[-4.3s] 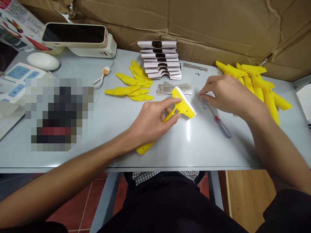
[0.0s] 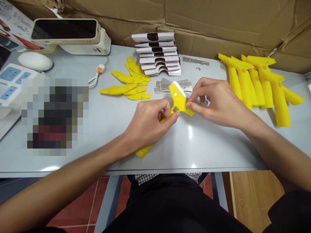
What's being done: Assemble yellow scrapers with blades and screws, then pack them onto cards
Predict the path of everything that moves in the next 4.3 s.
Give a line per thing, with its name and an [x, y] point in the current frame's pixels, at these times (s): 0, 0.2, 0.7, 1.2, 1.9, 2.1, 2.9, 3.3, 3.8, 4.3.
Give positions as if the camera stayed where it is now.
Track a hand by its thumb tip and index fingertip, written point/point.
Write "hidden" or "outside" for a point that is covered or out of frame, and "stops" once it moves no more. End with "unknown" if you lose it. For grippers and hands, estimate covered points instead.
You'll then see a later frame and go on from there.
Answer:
yellow scraper with blade: [165, 119] [165, 119] [174, 108] [167, 115] [163, 129] [161, 131] [167, 147] [168, 147] [167, 140] [167, 141]
small metal screw: [187, 107] [187, 109] hidden hidden [195, 109] [194, 111] [202, 128] [201, 125] [199, 121] [199, 121]
small metal screw: hidden hidden hidden hidden hidden hidden [193, 116] [192, 118] [187, 110] [186, 110]
left hand: [176, 113]/[162, 119] [176, 114]/[164, 119] [175, 117]/[185, 105] [168, 119]/[185, 111] [181, 107]/[177, 103] [180, 110]/[177, 107] [193, 123]/[188, 121] [194, 124]/[189, 123] [186, 118]/[182, 117] [185, 118]/[182, 116]
right hand: [191, 102]/[188, 106] [192, 103]/[185, 96] [191, 108]/[190, 91] [192, 109]/[198, 93] [204, 115]/[204, 117] [205, 112]/[206, 116] [195, 117]/[194, 119] [195, 117]/[197, 118] [221, 116]/[224, 110] [226, 113]/[224, 114]

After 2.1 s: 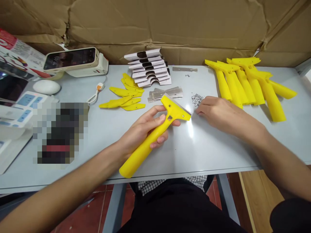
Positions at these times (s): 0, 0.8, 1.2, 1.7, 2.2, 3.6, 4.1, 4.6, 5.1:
yellow scraper with blade: [153, 137] [159, 152] [160, 152] [159, 145] [159, 146] [160, 147] [157, 145] [157, 142] [156, 141]
screwdriver with clear and red handle: hidden hidden hidden [217, 113] [215, 110] [204, 110] [189, 99] [183, 96] [190, 93]
small metal screw: [184, 115] [192, 130] [190, 127] [189, 124] [189, 124] [188, 125] [187, 122] [186, 119] [184, 117]
small metal screw: hidden [182, 120] [181, 121] [176, 114] [175, 114] [176, 116] [170, 113] [167, 108] [167, 108]
left hand: [169, 115]/[167, 112] [181, 126]/[179, 125] [182, 127]/[179, 127] [175, 123]/[173, 121] [175, 122]/[173, 121] [176, 123]/[173, 122] [173, 119]/[169, 118] [171, 118]/[168, 117] [169, 116]/[166, 115]
right hand: [196, 115]/[198, 119] [183, 120]/[183, 123] [183, 120]/[186, 122] [208, 117]/[212, 111] [216, 114]/[215, 114] [208, 111]/[204, 116] [196, 107]/[204, 121] [184, 90]/[195, 102] [192, 93]/[197, 85]

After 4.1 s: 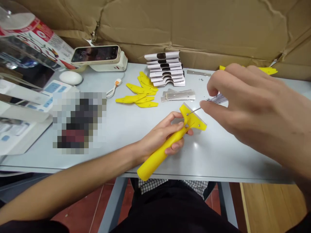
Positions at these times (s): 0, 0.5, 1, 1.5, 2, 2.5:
yellow scraper with blade: [169, 144] [169, 141] [168, 140] [166, 136] stops
screwdriver with clear and red handle: [209, 103] [207, 101] [211, 97] [207, 93] [207, 94] [209, 95]
small metal screw: [199, 126] [199, 122] [197, 120] [194, 116] stops
small metal screw: [187, 115] [188, 110] [186, 110] [182, 107] stops
left hand: [187, 121]/[182, 120] [184, 119]/[181, 118] [183, 118]/[179, 116] [181, 115]/[176, 114] stops
right hand: [217, 112]/[220, 126] [209, 95]/[215, 106] [214, 98]/[217, 91] [212, 91]/[212, 86] [212, 98]/[212, 87] [213, 100]/[215, 93]

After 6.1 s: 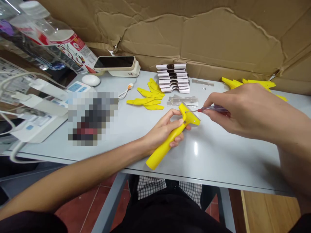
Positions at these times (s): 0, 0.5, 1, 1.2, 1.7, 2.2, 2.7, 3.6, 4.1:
yellow scraper with blade: [171, 138] [176, 129] [176, 133] [179, 136] [183, 136] [187, 134] [202, 127] [205, 124] [206, 125]
screwdriver with clear and red handle: [214, 113] [218, 116] [227, 119] [229, 120] [231, 122] [235, 126] stops
small metal screw: [195, 120] [194, 107] [195, 110] [196, 110] [198, 110] [198, 107] hidden hidden hidden
left hand: [188, 119]/[181, 116] [182, 113]/[183, 113] [187, 119]/[186, 117] [190, 121]/[189, 118] [192, 124]/[192, 118] [195, 126]/[192, 118] [166, 69]/[161, 66] [167, 73]/[158, 65] [163, 69]/[157, 62]

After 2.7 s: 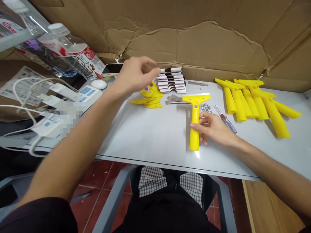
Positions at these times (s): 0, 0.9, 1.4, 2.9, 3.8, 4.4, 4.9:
yellow scraper with blade: [195, 120] [198, 117] [199, 118] [226, 89] [217, 98] [211, 100] [203, 106]
black and white packaging card: [168, 70] [168, 71] [167, 68] [194, 117] [192, 114] [189, 122] [190, 123]
left hand: [163, 72]/[159, 69] [165, 76]/[157, 70] [161, 73]/[156, 67] [185, 119]/[182, 121] [185, 119]/[178, 114] [191, 128]/[184, 116] [190, 132]/[187, 125]
right hand: [187, 127]/[196, 124] [192, 121]/[198, 122] [192, 122]/[196, 119] [218, 94]/[225, 93] [201, 101]/[211, 102] [191, 111]/[199, 105] [217, 89]/[218, 93]

